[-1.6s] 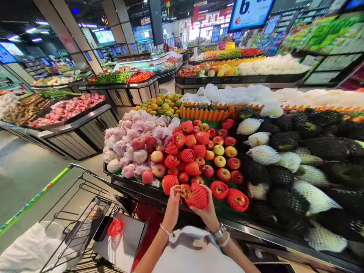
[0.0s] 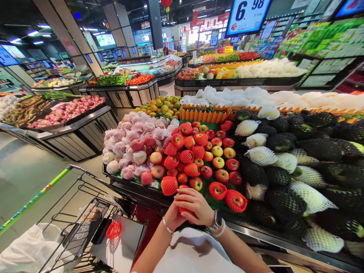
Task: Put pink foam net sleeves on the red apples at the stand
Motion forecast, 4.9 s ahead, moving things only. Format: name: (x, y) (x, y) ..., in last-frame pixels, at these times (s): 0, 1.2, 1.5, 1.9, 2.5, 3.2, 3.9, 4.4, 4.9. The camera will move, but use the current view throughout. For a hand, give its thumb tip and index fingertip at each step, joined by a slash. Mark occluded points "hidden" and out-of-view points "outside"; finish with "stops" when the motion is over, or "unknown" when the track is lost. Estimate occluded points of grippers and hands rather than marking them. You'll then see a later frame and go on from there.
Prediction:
red apple in pink foam net: (187, 206) (193, 205) (192, 196) (193, 199) (193, 201) (200, 196) (193, 199) (198, 199) (203, 196)
right hand: (182, 214)/(172, 206) (196, 197)/(191, 190) (202, 187)/(191, 185) (202, 196)/(192, 190) (203, 201)/(193, 192) (205, 190)/(203, 186) (200, 198)/(193, 185) (196, 209)/(198, 184) (198, 204)/(207, 184)

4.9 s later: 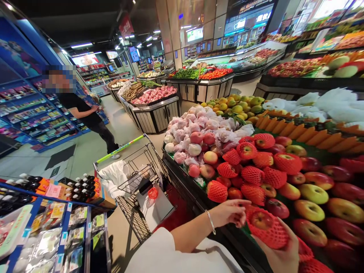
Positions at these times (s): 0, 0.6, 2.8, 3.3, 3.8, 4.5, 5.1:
red apple in pink foam net: (266, 227) (245, 212) (265, 239) (266, 236) stops
pink foam net sleeve: (152, 193) (152, 193) (152, 193) (154, 190) (165, 196) (229, 221) (249, 225)
left hand: (245, 209)/(252, 207) (245, 217)/(243, 199) (157, 202)/(157, 200) (159, 191)/(156, 191) (173, 195)/(171, 197) (217, 219)/(212, 216) (251, 232)/(257, 235)
right hand: (254, 229)/(278, 217) (260, 226)/(258, 207) (249, 235)/(265, 220) (256, 239)/(266, 225) (262, 237)/(272, 225) (242, 227)/(244, 227) (247, 230)/(250, 211)

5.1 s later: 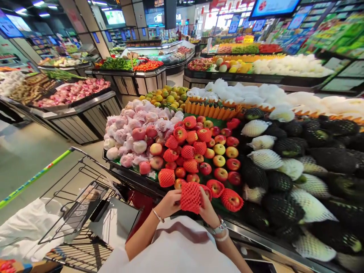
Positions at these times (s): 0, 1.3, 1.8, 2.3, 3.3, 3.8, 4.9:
pink foam net sleeve: (191, 197) (173, 183) (173, 191) (174, 190) (174, 189) (183, 194) (200, 194)
red apple: (221, 174) (218, 176) (189, 191) (181, 189) (179, 189) (186, 193) (201, 191)
left hand: (189, 204)/(194, 203) (167, 189)/(166, 180) (162, 187)/(163, 186) (166, 197)/(171, 176) (166, 186)/(179, 181) (180, 201)/(184, 187) (185, 191)/(191, 183)
right hand: (189, 203)/(189, 186) (216, 182)/(219, 168) (183, 201)/(183, 179) (182, 195)/(184, 180) (180, 196)/(181, 183) (192, 189)/(188, 185) (188, 202)/(193, 191)

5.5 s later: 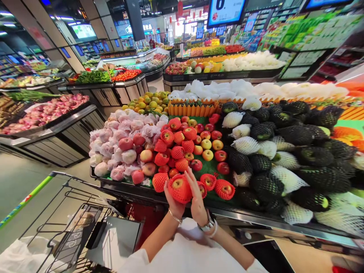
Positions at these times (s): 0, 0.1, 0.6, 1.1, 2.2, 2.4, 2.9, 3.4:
pink foam net sleeve: (180, 190) (184, 191) (199, 198) (194, 191) (183, 186) (195, 196) (205, 203) (211, 192)
red apple: (179, 186) (183, 187) (200, 196) (195, 189) (184, 185) (195, 192) (205, 200) (212, 191)
left hand: (168, 180)/(181, 177) (171, 182)/(184, 179) (183, 194)/(201, 187) (189, 186)/(191, 181) (185, 185)/(179, 175) (202, 206)/(188, 184) (212, 214)/(200, 187) (219, 205)/(205, 179)
right hand: (194, 201)/(186, 174) (196, 194)/(188, 175) (208, 193)/(211, 176) (208, 189)/(197, 175) (206, 197)/(198, 188) (218, 190)/(203, 176) (214, 192)/(202, 192) (228, 188)/(209, 178)

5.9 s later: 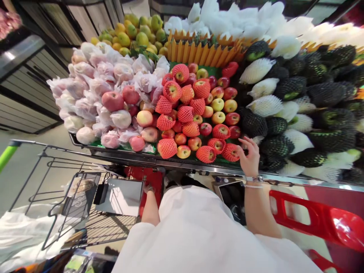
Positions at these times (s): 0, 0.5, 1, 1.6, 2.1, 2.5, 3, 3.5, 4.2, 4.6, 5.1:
pink foam net sleeve: hidden hidden hidden (206, 150) (213, 162) (217, 160) (197, 156) (179, 159) (196, 150) (201, 149) (190, 151)
red apple: (195, 143) (195, 143) (195, 143) (195, 143) (195, 143) (195, 143) (195, 143) (193, 141) (216, 140) (220, 151) (213, 150)
right hand: (237, 146)/(237, 140) (246, 147)/(243, 142) (257, 140)/(250, 137) (219, 153)/(214, 150) (216, 165)/(209, 167) (218, 167)/(211, 159) (223, 147)/(215, 145) (192, 146)/(199, 137) (227, 145)/(224, 129) (230, 155)/(220, 138) (226, 156)/(215, 139)

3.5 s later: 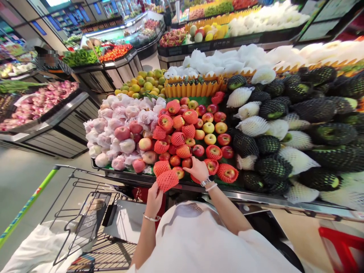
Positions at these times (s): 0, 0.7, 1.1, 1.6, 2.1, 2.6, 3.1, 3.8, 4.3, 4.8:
pink foam net sleeve: (167, 180) (180, 172) (184, 171) (173, 173) (179, 175) (180, 177) (187, 175) (193, 178) (189, 179) (186, 180)
red apple: (187, 163) (197, 162) (200, 173) (194, 172) (195, 172) (193, 179) (197, 175) (197, 178) (194, 179) (191, 180)
left hand: (163, 187)/(166, 180) (179, 179)/(181, 177) (182, 175)/(188, 170) (176, 172)/(176, 169) (182, 182)/(185, 179) (181, 179)/(182, 176) (184, 180)/(188, 171) (190, 184)/(198, 178) (184, 182)/(190, 176) (176, 176)/(176, 173)
right hand: (184, 168)/(191, 159) (200, 167)/(202, 153) (202, 177)/(197, 162) (199, 178)/(193, 162) (200, 174)/(196, 160) (196, 187)/(192, 170) (201, 176)/(198, 165) (198, 178)/(195, 169) stops

